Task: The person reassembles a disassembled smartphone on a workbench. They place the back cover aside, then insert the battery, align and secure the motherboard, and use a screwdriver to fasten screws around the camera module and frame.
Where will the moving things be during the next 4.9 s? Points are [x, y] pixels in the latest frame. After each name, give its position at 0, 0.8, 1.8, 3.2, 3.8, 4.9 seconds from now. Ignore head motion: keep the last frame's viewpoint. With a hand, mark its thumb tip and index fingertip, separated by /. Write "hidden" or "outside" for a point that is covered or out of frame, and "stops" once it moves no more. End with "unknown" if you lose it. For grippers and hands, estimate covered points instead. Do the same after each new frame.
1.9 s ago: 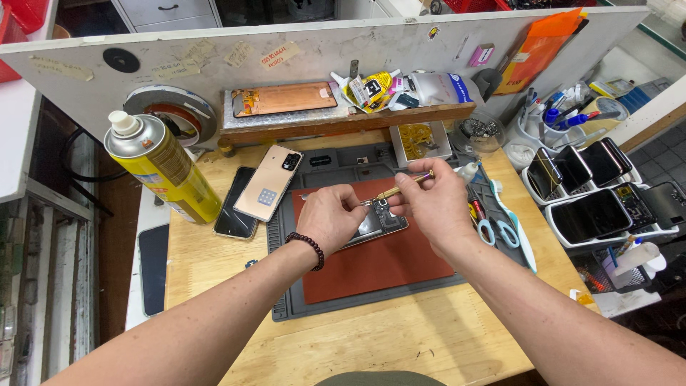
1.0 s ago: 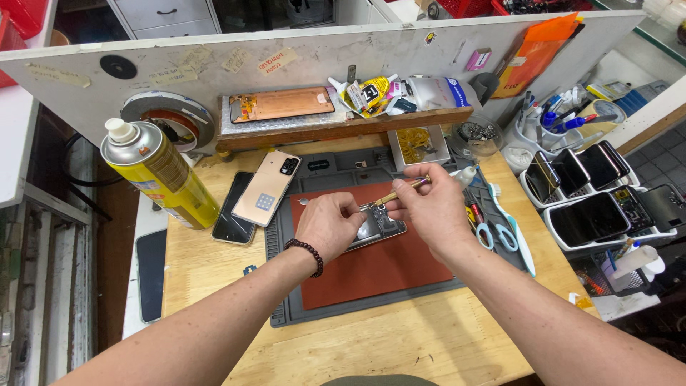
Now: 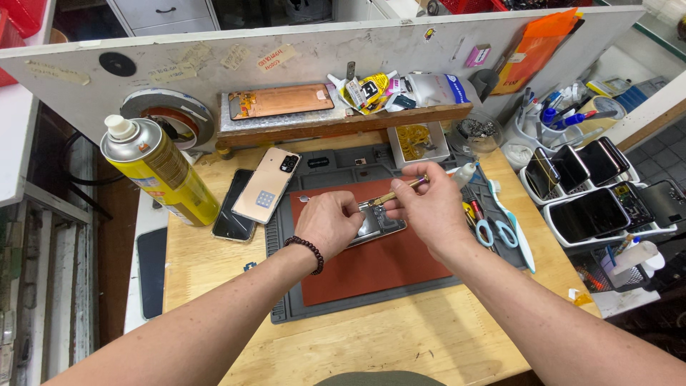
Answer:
left hand: [357, 216]/[354, 220] [359, 221]/[355, 221] [364, 248]/[373, 215] stops
right hand: [395, 182]/[401, 172] [397, 185]/[402, 171] [391, 183]/[393, 169] [378, 186]/[374, 176] [381, 188]/[367, 170] [382, 188]/[368, 171]

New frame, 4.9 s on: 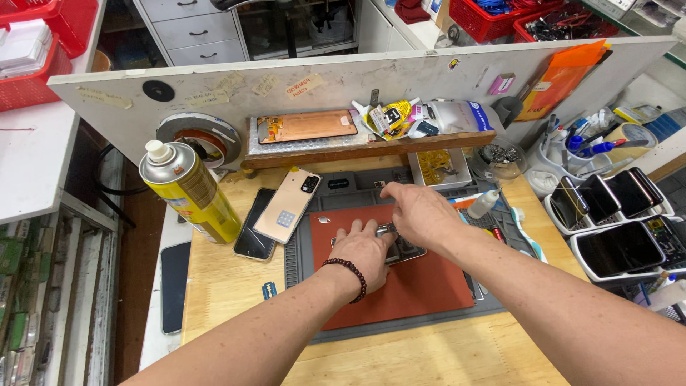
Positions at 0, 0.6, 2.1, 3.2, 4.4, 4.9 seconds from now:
small gold precision screwdriver: hidden [409, 216] [427, 216] [421, 220] [428, 222] [412, 220]
left hand: [382, 272]/[389, 240] [379, 271]/[390, 238] [397, 232]/[386, 216] [385, 231]/[380, 231] [384, 274]/[391, 238] [381, 274]/[392, 238]
right hand: [402, 211]/[388, 194] [409, 216]/[407, 203] [443, 210]/[444, 203] [427, 212]/[429, 198] [423, 225]/[418, 204] [403, 225]/[406, 207]

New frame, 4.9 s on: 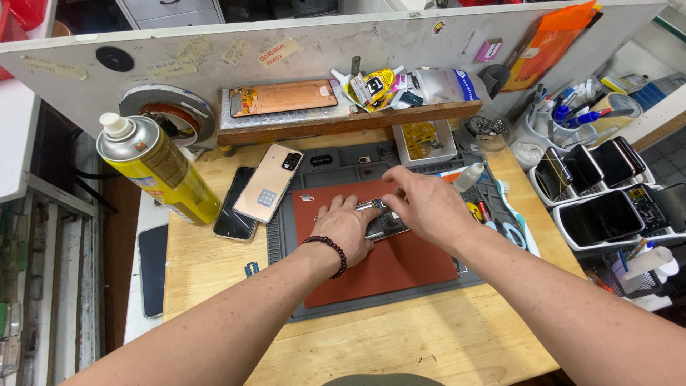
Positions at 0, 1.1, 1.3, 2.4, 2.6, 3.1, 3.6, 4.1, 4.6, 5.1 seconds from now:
small gold precision screwdriver: [397, 194] hidden hidden hidden [400, 192] [436, 175] [429, 185] [407, 201] [406, 198] [403, 196]
left hand: [367, 249]/[377, 214] [366, 249]/[374, 218] [367, 249]/[375, 216] [368, 247]/[377, 215] [367, 248]/[377, 213] [366, 249]/[375, 215] [373, 237]/[371, 209] [374, 208]/[370, 207] [340, 196]/[341, 193] [358, 206]/[352, 194]
right hand: [388, 200]/[391, 182] [383, 205]/[376, 189] [386, 200]/[379, 186] [390, 199]/[373, 181] [399, 198]/[397, 176] [435, 172]/[437, 160] [441, 178]/[445, 171] [414, 193]/[416, 189] [416, 190]/[419, 188] [414, 186]/[417, 186]

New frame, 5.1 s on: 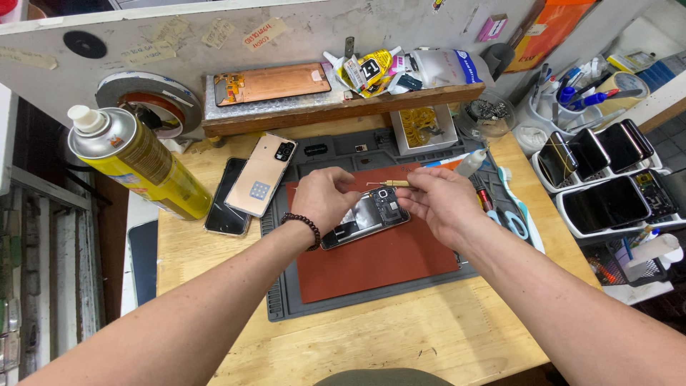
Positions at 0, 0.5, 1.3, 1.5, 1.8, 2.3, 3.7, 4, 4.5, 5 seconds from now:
small gold precision screwdriver: [401, 183] [399, 186] [403, 184] [401, 185] [404, 188] [420, 194] hidden hidden [394, 196] [392, 199]
left hand: [355, 195]/[348, 182] [365, 192]/[361, 191] [364, 196]/[360, 195] [361, 201]/[360, 200] [364, 208]/[366, 205] [366, 232]/[372, 206] stops
right hand: [413, 173]/[416, 173] [407, 177]/[412, 176] [407, 176]/[411, 167] [404, 178]/[409, 166] [401, 188]/[397, 164] [414, 198]/[409, 173] [394, 206]/[397, 193] [391, 201]/[384, 196] [398, 204]/[391, 188] [400, 205]/[395, 192]

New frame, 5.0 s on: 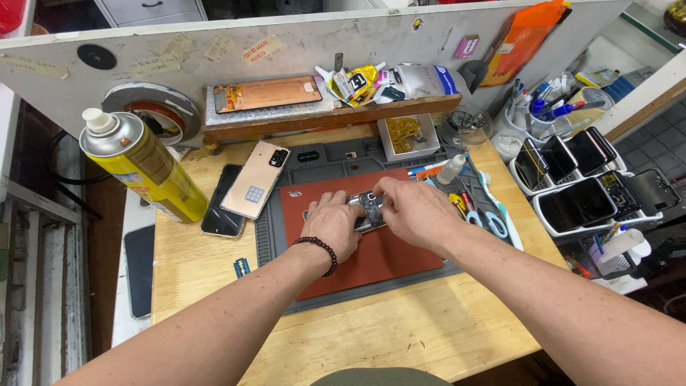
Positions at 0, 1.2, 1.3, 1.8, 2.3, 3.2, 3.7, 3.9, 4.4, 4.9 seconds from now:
small gold precision screwdriver: [381, 203] [413, 200] [413, 199] [409, 185] [405, 187] [404, 176] [396, 182] [395, 180] [388, 179] [390, 177]
left hand: [355, 237]/[365, 215] [341, 191]/[341, 192] [342, 189]/[340, 188] [358, 194]/[359, 193] [359, 194]/[360, 192] [360, 196]/[355, 189] [360, 243]/[347, 206] stops
right hand: [388, 209]/[383, 196] [417, 193]/[419, 182] [419, 191]/[420, 181] [418, 176]/[420, 164] [413, 179]/[415, 164] [403, 171]/[402, 155] [401, 181]/[396, 162] [395, 177]/[394, 163] [387, 171]/[391, 163] [387, 168]/[395, 165]

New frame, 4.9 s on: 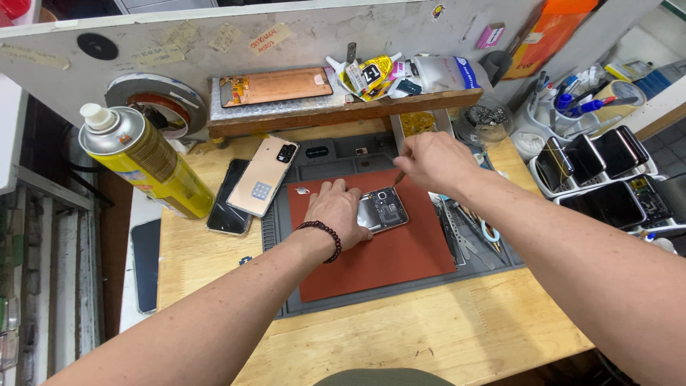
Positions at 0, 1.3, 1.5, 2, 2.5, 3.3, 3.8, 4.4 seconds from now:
small gold precision screwdriver: [402, 174] [399, 173] [406, 168] [417, 201] [409, 202] [395, 202] [386, 202] [389, 200]
right hand: [400, 164]/[408, 161] [391, 163]/[398, 152] [406, 163]/[413, 153] [410, 204]/[411, 188] [406, 205]/[406, 191] [386, 212]/[367, 200] [390, 201]/[377, 194] [394, 202]/[386, 193]

